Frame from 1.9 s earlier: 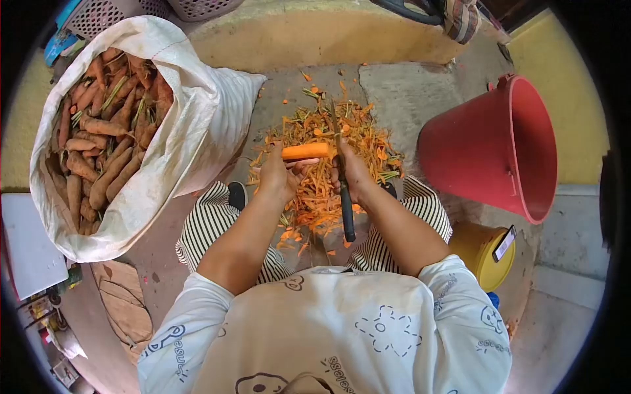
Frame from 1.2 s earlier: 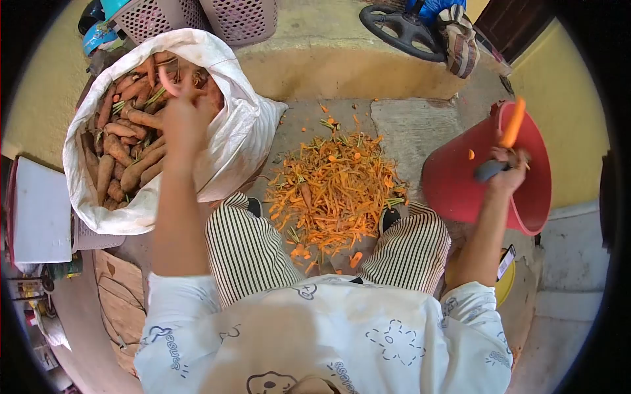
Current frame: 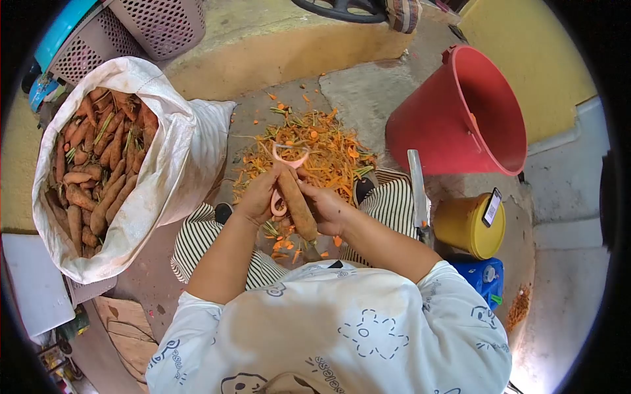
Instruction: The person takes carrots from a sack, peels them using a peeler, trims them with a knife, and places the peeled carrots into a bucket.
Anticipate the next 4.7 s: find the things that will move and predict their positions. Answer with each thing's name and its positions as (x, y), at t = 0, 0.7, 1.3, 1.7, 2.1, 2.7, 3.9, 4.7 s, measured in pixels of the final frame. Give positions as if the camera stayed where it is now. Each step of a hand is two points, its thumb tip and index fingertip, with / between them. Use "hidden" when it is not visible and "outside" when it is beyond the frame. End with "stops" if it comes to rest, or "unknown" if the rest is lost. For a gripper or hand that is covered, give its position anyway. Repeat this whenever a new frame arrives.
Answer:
pink Y-shaped peeler: (283, 179) (303, 150) (288, 146) (279, 153) (349, 108) (337, 108) (314, 118) (336, 107)
long slender carrot: (297, 204) (272, 180) (269, 158) (273, 162) (276, 166) stops
left hand: (279, 163)/(300, 172) (272, 155)/(279, 161) (263, 146)/(278, 149) (266, 149)/(279, 151) (268, 154)/(281, 162) (269, 156)/(283, 160) stops
right hand: (299, 178)/(279, 193) (321, 144)/(321, 143) (297, 139)/(303, 130) (286, 121)/(290, 126) (351, 94)/(354, 96) (344, 91)/(348, 96) (322, 97)/(324, 100) (346, 93)/(348, 97)

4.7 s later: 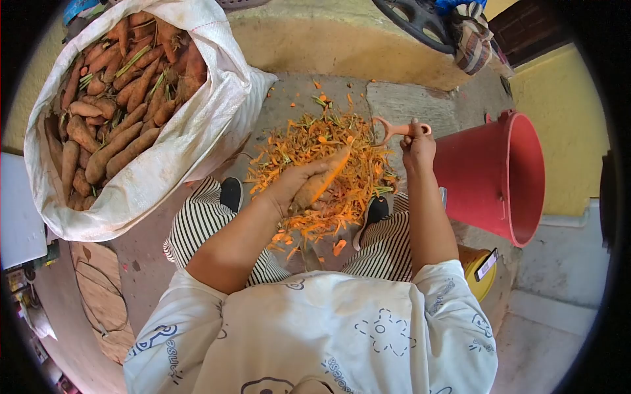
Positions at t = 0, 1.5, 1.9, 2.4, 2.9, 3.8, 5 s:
pink Y-shaped peeler: (398, 130) (340, 179) (393, 132) (367, 138) (360, 136) (369, 137) (351, 146)
long slender carrot: (324, 177) (323, 174) (320, 181) (319, 181) (319, 179) (310, 176) (309, 182)
left hand: (324, 164)/(337, 170) (325, 158)/(338, 168) (322, 163)/(333, 172) (316, 159)/(328, 169) (316, 156)/(330, 164) (312, 156)/(326, 165) (314, 159)/(322, 167)
right hand: (414, 121)/(414, 126) (354, 151)/(356, 154) (409, 121)/(408, 127) (389, 124)/(387, 130) (378, 120)/(379, 125) (392, 118)/(389, 123) (371, 123)/(368, 129)

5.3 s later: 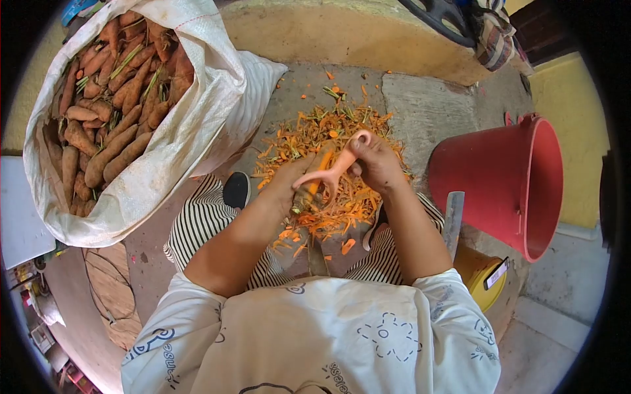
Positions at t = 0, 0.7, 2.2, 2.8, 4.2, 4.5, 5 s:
pink Y-shaped peeler: (337, 170) (380, 127) (388, 122) (359, 146) (361, 145) (399, 130) (345, 222)
long slender carrot: (315, 177) (320, 182) (315, 181) (313, 185) (317, 178) (318, 169) (335, 202)
left hand: (316, 155)/(329, 165) (318, 161)/(330, 170) (313, 161)/(327, 172) (315, 160)/(324, 168) (316, 190)/(318, 165) (309, 180)/(316, 159) (332, 199)/(350, 194)
right hand: (354, 140)/(350, 145) (398, 112)/(396, 115) (405, 108)/(404, 112) (376, 122)/(372, 128) (382, 121)/(381, 128) (413, 120)/(412, 127) (379, 259)/(389, 233)

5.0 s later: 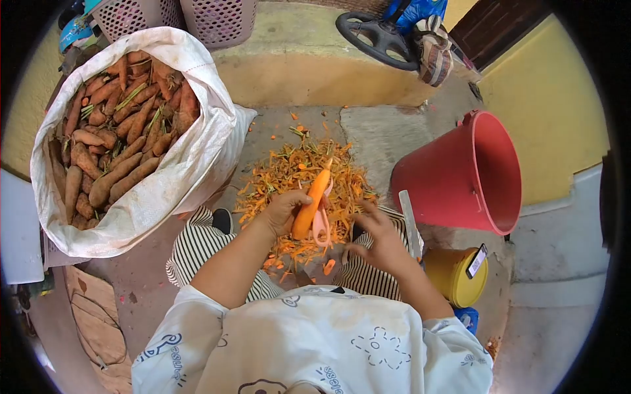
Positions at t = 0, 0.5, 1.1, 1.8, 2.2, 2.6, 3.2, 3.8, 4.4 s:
black-handled knife: (410, 227) (422, 198) (316, 178) (317, 186) (303, 178) (299, 179) (323, 181) (402, 179) (427, 215)
pink Y-shaped peeler: (321, 217) (319, 218) (310, 218) (295, 182) (297, 185) (299, 189) (301, 194) (247, 142) (166, 85)
long slender carrot: (312, 202) (311, 205) (306, 203) (307, 193) (294, 193) (298, 198) (298, 181) (391, 154) hidden
left hand: (308, 198)/(322, 195) (316, 186)/(328, 201) (310, 180)/(320, 200) (317, 190)/(310, 201) (290, 168)/(300, 174) (292, 173)/(302, 178) (282, 172)/(295, 176) (278, 163)/(272, 160) (193, 104)/(175, 102)
right hand: (354, 241)/(357, 216) (412, 220)/(416, 208) (319, 188)/(326, 186) (317, 179)/(323, 193) (304, 213)/(323, 182) (296, 209)/(322, 182) (311, 175)/(320, 173) (403, 160)/(392, 163) (414, 236)/(429, 236)

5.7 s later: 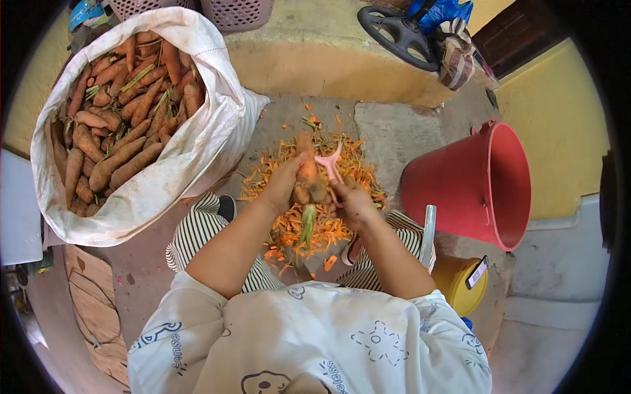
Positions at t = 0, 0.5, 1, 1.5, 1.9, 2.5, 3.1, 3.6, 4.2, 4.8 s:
pink Y-shaped peeler: (331, 167) (378, 162) (372, 150) (339, 172) (378, 150) (348, 173) (365, 159) (365, 159) (385, 159) (381, 157)
thick carrot with green stem: (308, 169) (312, 160) (318, 169) (318, 183) (317, 176) (319, 186) (323, 190) (321, 191) (323, 190) (317, 183)
left hand: (301, 155)/(314, 162) (304, 148)/(316, 159) (307, 151)/(325, 168) (313, 162)/(325, 171) (305, 162)/(322, 174) (309, 167)/(327, 179) (312, 171)/(323, 178) (308, 175)/(322, 186) (309, 167)/(323, 178) (310, 171)/(321, 180)
right hand: (335, 178)/(330, 182) (397, 154)/(391, 153) (390, 139)/(379, 128) (360, 149)/(356, 151) (390, 142)/(388, 144) (362, 158)/(363, 158) (375, 149)/(377, 149) (371, 145)/(377, 147) (392, 143)/(398, 150) (391, 144)/(393, 151)

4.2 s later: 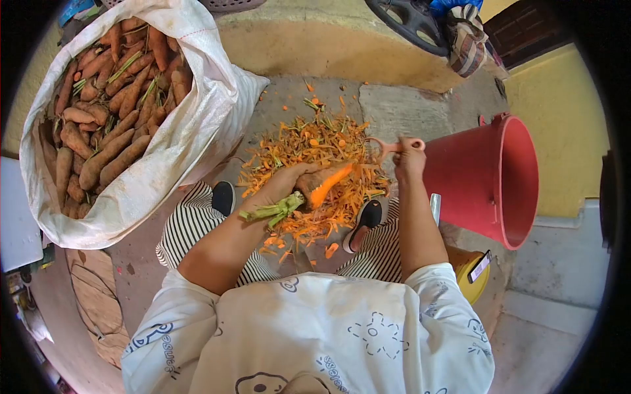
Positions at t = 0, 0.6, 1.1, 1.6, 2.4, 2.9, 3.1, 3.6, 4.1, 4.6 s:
pink Y-shaped peeler: (392, 148) (388, 146) (337, 166) (335, 169) (343, 164) (348, 167) (389, 145) (375, 146) (378, 153) (347, 171)
right hand: (400, 132)/(406, 139) (399, 132)/(401, 140) (345, 137)/(351, 143) (348, 136)/(354, 145) (352, 132)/(356, 139) (361, 136)/(364, 145) (401, 126)/(402, 135) (387, 125)/(390, 135) (392, 130)/(393, 137) (361, 137)/(363, 147)

